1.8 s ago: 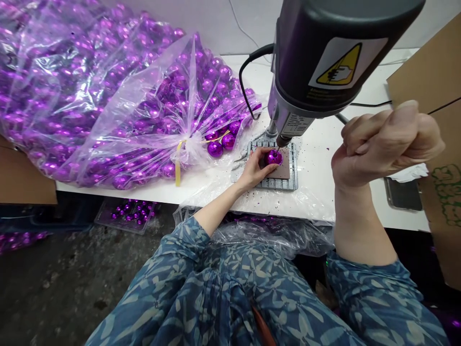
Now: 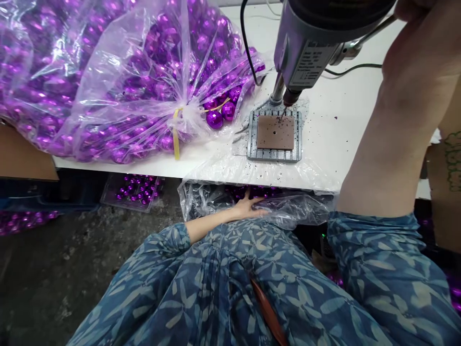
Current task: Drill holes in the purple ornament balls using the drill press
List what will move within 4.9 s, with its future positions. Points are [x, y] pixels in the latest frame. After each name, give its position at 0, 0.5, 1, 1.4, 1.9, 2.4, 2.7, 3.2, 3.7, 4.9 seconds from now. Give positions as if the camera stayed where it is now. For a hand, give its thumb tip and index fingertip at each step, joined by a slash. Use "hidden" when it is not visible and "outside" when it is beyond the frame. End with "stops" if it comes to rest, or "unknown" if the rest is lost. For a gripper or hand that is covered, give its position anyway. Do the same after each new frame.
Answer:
drill press feed lever: hidden hidden [378, 28] [392, 15] [401, 5] [399, 10] [397, 15] [397, 13] [384, 32] [380, 39]
purple ornament ball: [228, 111] [228, 111] [228, 111] [228, 105] [253, 123] [269, 121] [274, 125] [278, 127] stops
open clear plastic bag: [259, 205] [262, 216] [265, 210] stops
left hand: [264, 212]/[262, 199] [273, 232]/[265, 230] [276, 218]/[275, 211] [234, 110]/[234, 103] [245, 113]/[248, 107] [272, 123]/[266, 111] [279, 131]/[275, 113] [283, 138]/[279, 118] stops

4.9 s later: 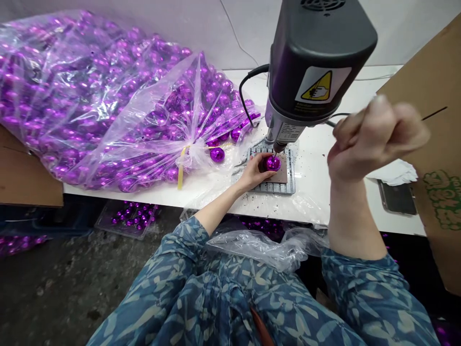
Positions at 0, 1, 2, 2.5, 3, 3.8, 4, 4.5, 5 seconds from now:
drill press feed lever: [333, 124] [339, 114] [338, 116] [334, 122] [329, 128] [332, 125] [337, 117] [337, 114] [338, 112]
purple ornament ball: [217, 155] [227, 151] [273, 165] [273, 164] [273, 164] [273, 163] [271, 165] [257, 234] hidden
left hand: [277, 172]/[272, 156] [226, 159]/[234, 148] [274, 172]/[272, 156] [273, 171]/[271, 155] [273, 172]/[271, 156] [275, 171]/[271, 156] [274, 171]/[270, 157] [261, 249]/[266, 230] [239, 143]/[245, 128]
right hand: [374, 106]/[356, 142] [412, 17]/[387, 92] [437, 35]/[394, 88] [401, 83]/[368, 132] [358, 132]/[361, 153] [377, 115]/[366, 146] [406, 17]/[388, 95] [412, 23]/[387, 90] [424, 26]/[382, 92]

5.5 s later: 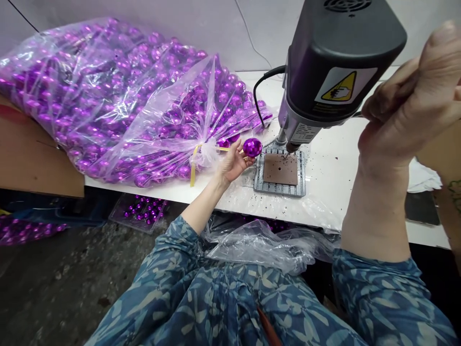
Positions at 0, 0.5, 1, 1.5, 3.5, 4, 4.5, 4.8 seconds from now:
purple ornament ball: [252, 148] [273, 162] [282, 165] [284, 165] [262, 233] hidden hidden hidden
purple ornament ball: [224, 144] [224, 144] [224, 144] [224, 144] [224, 144] [224, 144] [225, 140] [252, 155]
left hand: [245, 140]/[251, 142] [277, 166]/[270, 152] [283, 173]/[281, 157] [284, 174]/[284, 157] [267, 245]/[267, 228] [239, 155]/[242, 154] [237, 145]/[237, 133] [248, 152]/[251, 146]
right hand: outside/[409, 88] outside/[419, 92] outside/[420, 91] outside/[404, 111] [443, 11]/[415, 75] [449, 6]/[412, 75] unknown

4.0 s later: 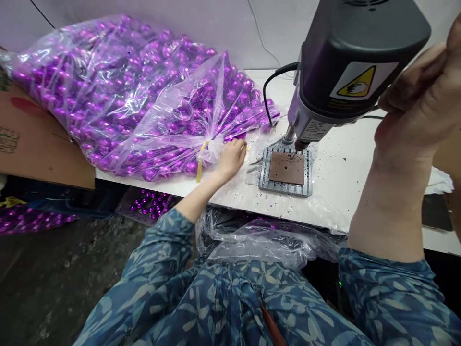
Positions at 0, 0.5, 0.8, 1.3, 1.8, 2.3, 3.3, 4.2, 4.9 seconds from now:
drill press feed lever: [376, 108] [376, 108] [376, 109] [376, 110] [375, 111] [376, 112] [375, 112] [360, 128] [353, 134]
purple ornament ball: [228, 140] [232, 137] [259, 153] [262, 159] [267, 158] [281, 157] [291, 163] stops
left hand: [246, 153]/[249, 152] [244, 143]/[244, 131] [256, 150]/[258, 144] [257, 147]/[266, 150] [261, 147]/[266, 148] [282, 158]/[277, 149] [294, 171]/[289, 157] stops

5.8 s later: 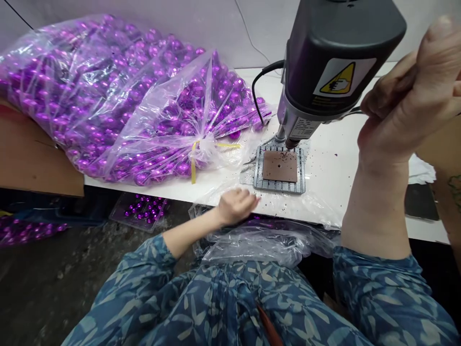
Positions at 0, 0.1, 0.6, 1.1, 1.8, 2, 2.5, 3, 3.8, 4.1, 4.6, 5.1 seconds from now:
drill press feed lever: [357, 111] [359, 109] [359, 108] [359, 110] [360, 111] [360, 111] [360, 112] [361, 112] [350, 120] [349, 121] [344, 126] [344, 127]
purple ornament ball: [234, 135] [234, 135] [243, 132] [256, 150] [263, 155] [269, 155] [279, 161] [283, 162] stops
left hand: [258, 198]/[251, 200] [248, 160]/[247, 162] [244, 127]/[243, 125] [250, 142]/[257, 144] [268, 160]/[260, 147] [273, 158]/[270, 145] [284, 170]/[281, 154] stops
right hand: [453, 21]/[415, 85] [453, 23]/[413, 86] outside/[418, 94] outside/[414, 82] outside/[413, 86] outside/[414, 87] outside/[414, 87] outside/[413, 93] [413, 94]/[388, 141] [405, 105]/[390, 143] [367, 137]/[371, 158] [354, 148]/[354, 165]

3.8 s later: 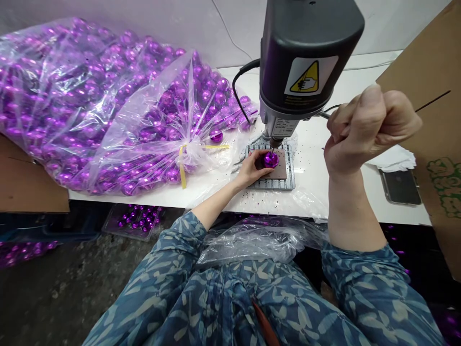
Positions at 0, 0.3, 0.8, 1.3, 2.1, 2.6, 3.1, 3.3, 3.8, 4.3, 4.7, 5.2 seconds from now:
drill press feed lever: [325, 115] [325, 117] [321, 122] [321, 122] [331, 101] [332, 101] [332, 101] [332, 102] [331, 104] [332, 105] [326, 113] [323, 118]
purple ornament ball: [271, 160] [271, 160] [270, 160] [271, 160] [252, 222] hidden hidden hidden hidden hidden hidden hidden
purple ornament ball: [216, 136] [216, 136] [216, 136] [216, 136] [216, 136] [216, 136] [229, 136] [238, 147] [260, 156] [270, 159] stops
left hand: [276, 170]/[269, 153] [276, 170]/[270, 154] [275, 169]/[269, 153] [275, 169]/[270, 153] [266, 229]/[261, 210] [238, 164]/[237, 168] [236, 141]/[230, 128] [237, 141]/[241, 142] [263, 156]/[258, 147] [275, 168]/[270, 151] stops
right hand: [376, 88]/[363, 133] [371, 100]/[365, 136] [342, 132]/[350, 151] [331, 143]/[335, 159] [413, 6]/[387, 73] unknown

